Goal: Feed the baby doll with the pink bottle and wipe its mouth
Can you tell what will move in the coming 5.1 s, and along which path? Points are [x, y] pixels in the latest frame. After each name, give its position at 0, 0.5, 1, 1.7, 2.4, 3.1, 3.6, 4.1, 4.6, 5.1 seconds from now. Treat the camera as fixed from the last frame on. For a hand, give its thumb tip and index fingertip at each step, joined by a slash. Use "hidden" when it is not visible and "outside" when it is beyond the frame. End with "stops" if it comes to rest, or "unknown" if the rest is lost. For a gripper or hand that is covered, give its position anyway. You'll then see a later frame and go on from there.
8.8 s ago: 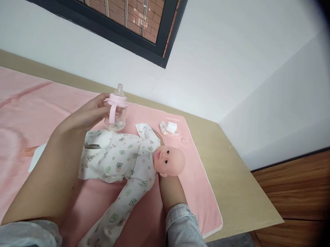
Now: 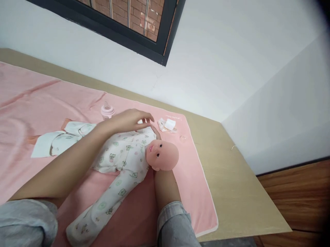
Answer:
white folded wipe: [170, 124] [170, 124] [170, 124] [170, 124] [170, 136] [148, 130] [153, 146] [153, 153] [153, 151] [155, 146]
left hand: [151, 124]/[153, 122] [172, 142]/[170, 145] unknown

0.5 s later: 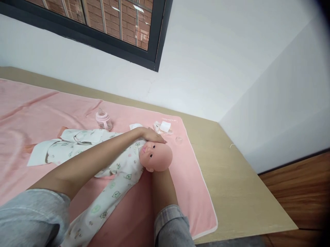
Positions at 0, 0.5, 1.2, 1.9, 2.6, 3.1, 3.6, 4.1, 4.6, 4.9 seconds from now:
baby doll in white pajamas: [114, 159] [116, 162] [118, 162] [104, 155] stops
white folded wipe: [165, 127] [165, 127] [165, 127] [162, 137] [140, 133] [146, 148] [147, 155] [147, 153] [149, 148] [150, 148]

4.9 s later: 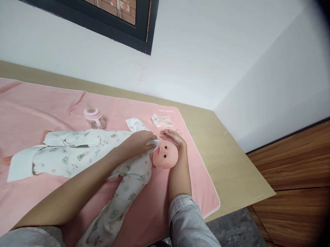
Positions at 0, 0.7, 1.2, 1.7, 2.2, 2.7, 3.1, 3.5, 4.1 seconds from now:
left hand: [153, 143]/[152, 147] [154, 146]/[155, 148] [154, 147]/[151, 151] [153, 144]/[152, 148] [153, 150]/[149, 153] [153, 148]/[153, 153] [152, 145]/[153, 147] [153, 143]/[157, 145] [155, 148]/[155, 152]

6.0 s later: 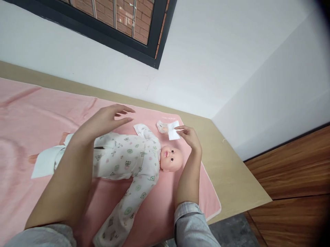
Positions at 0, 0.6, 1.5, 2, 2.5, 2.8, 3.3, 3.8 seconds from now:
pink baby bottle: [105, 129] [105, 129] [106, 124] [107, 121] [115, 110] [142, 120] [156, 128] [162, 128]
clear bottle cap: hidden hidden [182, 135] [182, 137] [186, 135] [187, 123] [170, 123] [172, 123]
white folded wipe: [174, 130] [169, 126] [169, 126] [169, 126] [169, 126] [169, 126] hidden hidden
left hand: [134, 118]/[134, 114] [105, 111]/[105, 106] unknown
right hand: [176, 131]/[174, 129] [172, 128]/[170, 122] [179, 137]/[185, 131] [179, 139]/[188, 133] [182, 133]/[189, 130] [181, 124]/[188, 116] [163, 129]/[168, 114] [160, 132]/[174, 113]

